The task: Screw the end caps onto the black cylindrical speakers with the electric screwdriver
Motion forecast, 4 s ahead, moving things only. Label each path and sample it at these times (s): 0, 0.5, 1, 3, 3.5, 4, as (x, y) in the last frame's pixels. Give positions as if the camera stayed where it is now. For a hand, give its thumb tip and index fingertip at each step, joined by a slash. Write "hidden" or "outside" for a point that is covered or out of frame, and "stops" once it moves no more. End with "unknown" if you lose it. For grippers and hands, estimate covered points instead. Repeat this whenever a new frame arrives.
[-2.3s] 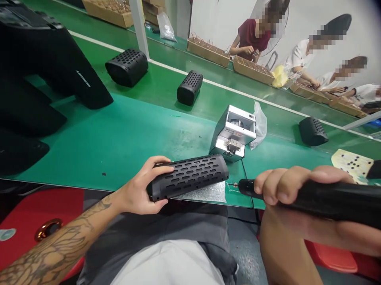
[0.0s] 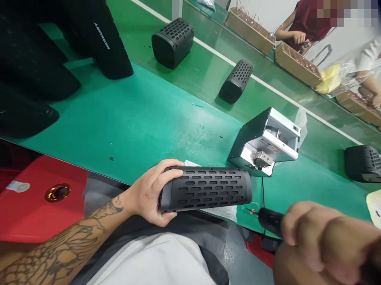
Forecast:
black electric screwdriver: hidden (339, 175) outside hidden hidden hidden
left hand: (173, 206)/(184, 173) (178, 205)/(184, 169) (183, 209)/(185, 169) (183, 214)/(185, 172) (186, 214)/(186, 173) (187, 211)/(187, 175)

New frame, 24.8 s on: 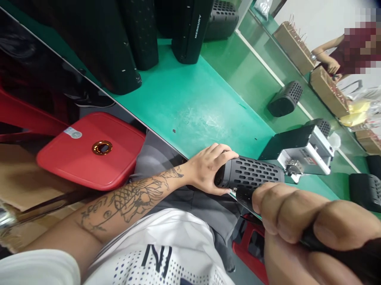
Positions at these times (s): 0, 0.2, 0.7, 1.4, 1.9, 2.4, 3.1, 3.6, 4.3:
black electric screwdriver: (310, 234) (310, 232) outside outside outside outside outside outside (364, 236)
black perforated cylindrical speaker: (250, 175) (250, 174) (243, 184) (243, 177) (246, 178) (248, 179) (246, 175) (246, 174) (248, 177)
left hand: (230, 190)/(238, 157) (230, 190)/(238, 157) (224, 221)/(226, 186) (236, 195)/(252, 164) (226, 184)/(246, 160) (228, 187)/(246, 160) (234, 185)/(246, 157) (235, 187)/(247, 156) (237, 188)/(247, 157)

